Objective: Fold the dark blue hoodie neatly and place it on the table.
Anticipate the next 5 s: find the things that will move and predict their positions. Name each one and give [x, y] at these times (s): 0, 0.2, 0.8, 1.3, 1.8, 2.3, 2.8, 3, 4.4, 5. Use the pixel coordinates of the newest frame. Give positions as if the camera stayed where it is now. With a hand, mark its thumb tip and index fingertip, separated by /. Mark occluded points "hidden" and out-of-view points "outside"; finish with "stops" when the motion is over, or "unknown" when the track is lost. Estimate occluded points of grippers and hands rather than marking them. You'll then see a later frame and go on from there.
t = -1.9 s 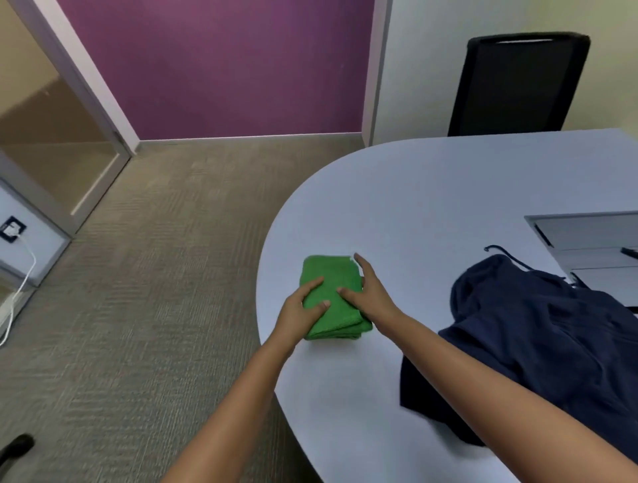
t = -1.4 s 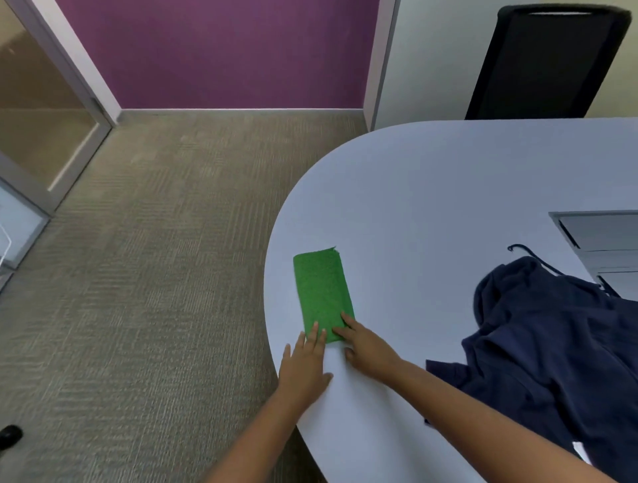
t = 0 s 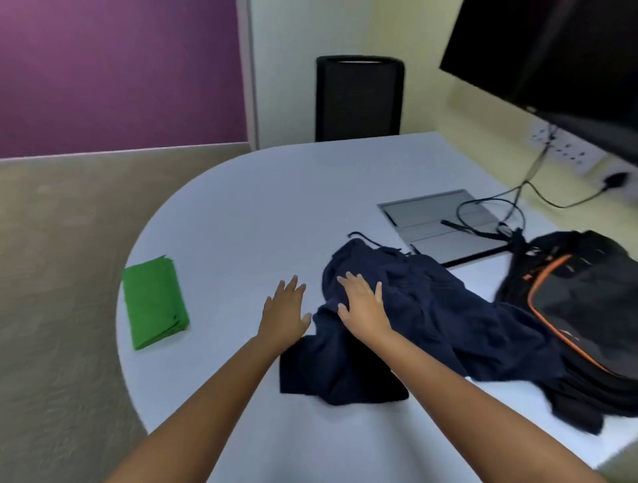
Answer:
dark blue hoodie: [409, 324] [409, 324] [393, 327] [392, 339] [380, 344] [375, 341] [439, 245] [391, 303] [384, 310] [402, 297]
left hand: [308, 309]/[300, 280] [351, 331]/[343, 297] [365, 338]/[350, 293] [353, 327]/[342, 334] [352, 279]/[338, 282] [335, 249]/[336, 250] [349, 170]/[348, 170] [319, 322]/[327, 317] [344, 323]/[341, 319] [357, 205]/[354, 205]
right hand: [342, 299]/[342, 270] [412, 331]/[416, 302] [443, 339]/[433, 329] [468, 379]/[462, 368] [449, 270]/[453, 257] [447, 261]/[446, 258] [571, 176]/[587, 177] [480, 361]/[498, 351] [478, 326]/[483, 327] [514, 233]/[519, 247]

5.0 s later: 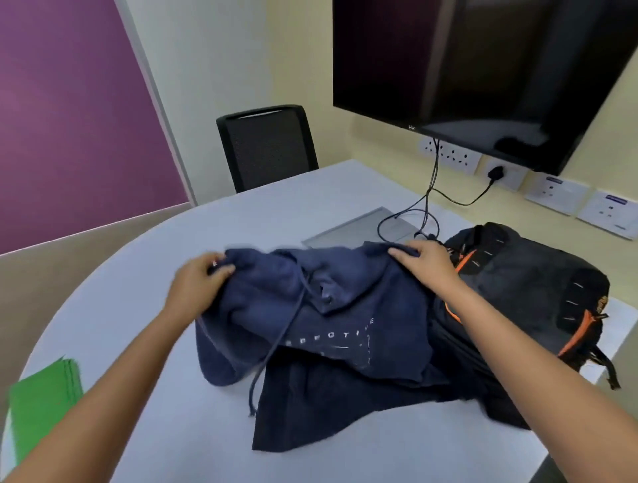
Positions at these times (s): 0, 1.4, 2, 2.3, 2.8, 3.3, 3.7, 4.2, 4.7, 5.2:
dark blue hoodie: [329, 334] [256, 300] [317, 332] [311, 342] [307, 354] [307, 357] [308, 359] [303, 369] [296, 374] [331, 289]
left hand: [227, 264]/[226, 264] [108, 156]/[112, 162] [244, 256]/[249, 272] [303, 334]/[288, 355] [315, 350]/[305, 368] [307, 371]/[303, 368] [307, 378]/[306, 373] [309, 328]/[312, 326] [300, 300]/[281, 292] [253, 259]/[254, 264]
right hand: [388, 253]/[397, 265] [380, 199]/[387, 215] [381, 233]/[388, 250] [320, 348]/[324, 332] [311, 396]/[303, 356] [319, 361]/[318, 361] [317, 370]/[294, 361] [316, 315]/[308, 326] [308, 299]/[313, 293] [315, 144]/[317, 131]

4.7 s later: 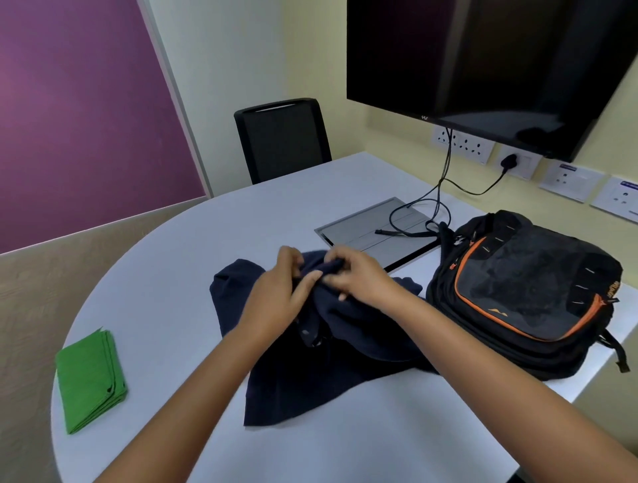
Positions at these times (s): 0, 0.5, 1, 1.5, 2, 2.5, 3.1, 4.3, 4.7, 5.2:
dark blue hoodie: [314, 334] [345, 259] [348, 295] [333, 258] [343, 205] [349, 172] [338, 164] [305, 243] [326, 149] [355, 119]
left hand: [318, 268]/[300, 260] [275, 233]/[276, 238] [338, 249]/[331, 258] [310, 231]/[299, 248] [213, 130]/[215, 131] [197, 114]/[197, 122] [162, 25]/[159, 32] [145, 165]/[155, 164] [105, 83]/[129, 93] [133, 45]/[137, 51]
right hand: [324, 270]/[329, 263] [333, 125]/[335, 113] [327, 186]/[329, 170] [405, 108]/[410, 89] [444, 68]/[455, 54] [476, 38]/[491, 31] [479, 32]/[499, 29] [417, 212]/[417, 207] outside outside

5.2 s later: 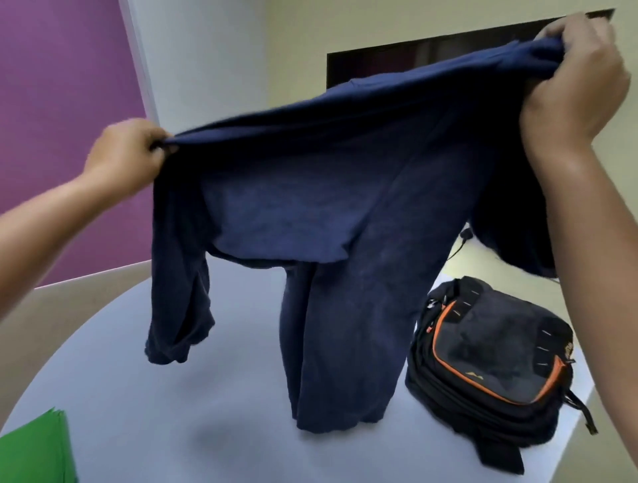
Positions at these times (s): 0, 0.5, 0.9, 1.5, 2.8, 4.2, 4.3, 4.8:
dark blue hoodie: [349, 209] [312, 259] [283, 167] [306, 419] [299, 416] [290, 419] [279, 423] [275, 423]
left hand: [164, 143]/[164, 146] [165, 191]/[171, 195] [120, 100]/[130, 108] outside [318, 482]/[303, 435] outside/[320, 475] outside/[311, 474] outside
right hand: [547, 56]/[541, 43] [406, 165]/[399, 162] [412, 86]/[409, 68] [423, 473]/[415, 472] [434, 386]/[432, 375] [325, 319]/[323, 309] [339, 323]/[337, 313] [362, 450]/[371, 422]

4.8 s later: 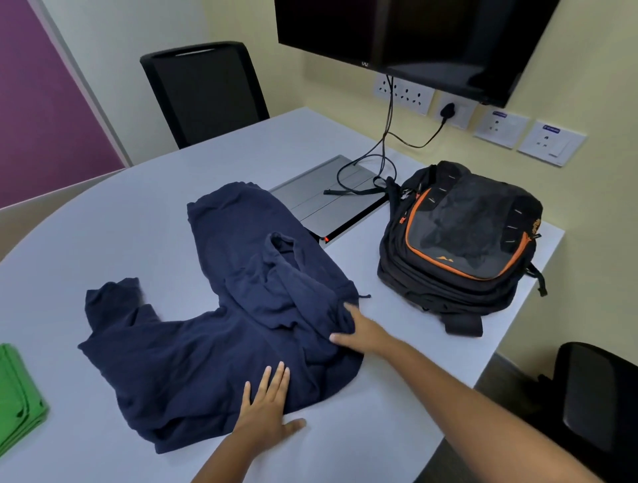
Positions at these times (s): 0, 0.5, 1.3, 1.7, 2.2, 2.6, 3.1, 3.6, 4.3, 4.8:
dark blue hoodie: [249, 324] [259, 331] [257, 327] [259, 322] [258, 311] [258, 311] [260, 308] [264, 303] [262, 308] [263, 302]
left hand: [304, 421]/[276, 379] [304, 428]/[284, 369] [244, 410]/[245, 386] [167, 444]/[167, 446] [146, 376]/[182, 362] [148, 353]/[151, 335] [94, 305]/[136, 298] [136, 301]/[110, 332] [90, 306]/[107, 305] [58, 295]/[73, 295]
right hand: [336, 337]/[345, 311] [359, 351]/[369, 342] [299, 321]/[297, 303] [299, 315]/[303, 309] [300, 312]/[306, 312] [301, 312]/[304, 312] [309, 311]/[308, 319] [310, 311]/[307, 318] [311, 310]/[311, 317] [309, 312]/[305, 321]

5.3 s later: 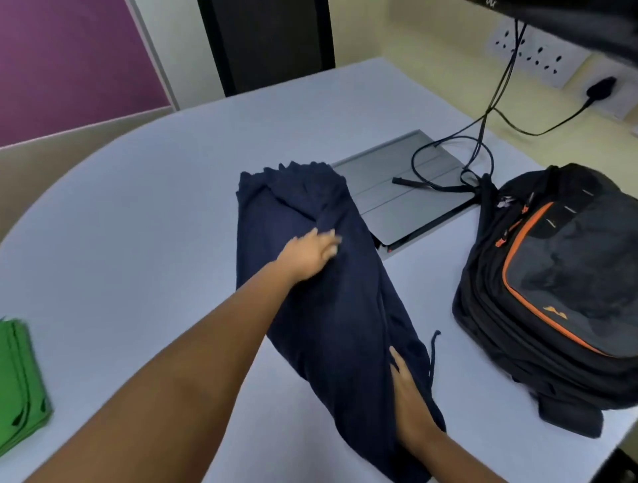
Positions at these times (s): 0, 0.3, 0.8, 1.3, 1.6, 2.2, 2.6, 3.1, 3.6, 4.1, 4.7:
dark blue hoodie: [329, 304] [327, 319] [336, 340] [332, 335] [336, 336] [326, 332] [319, 326] [320, 333] [319, 335] [318, 323] [321, 316]
left hand: [335, 243]/[337, 233] [315, 316]/[299, 288] [333, 355]/[303, 327] [281, 317]/[270, 314] [295, 269]/[294, 285] [260, 214]/[259, 221] [203, 186]/[203, 178] [238, 270]/[229, 274] [251, 303]/[243, 312] [293, 238]/[280, 250] [267, 185]/[272, 177]
right hand: [369, 378]/[365, 341] [401, 386]/[378, 351] [436, 293]/[424, 280] [365, 339]/[377, 321] [365, 328]/[379, 314] [364, 334]/[377, 319] [363, 334]/[375, 318] [363, 333]/[375, 319] [363, 332]/[375, 320] [364, 331]/[374, 320] [362, 310]/[368, 282]

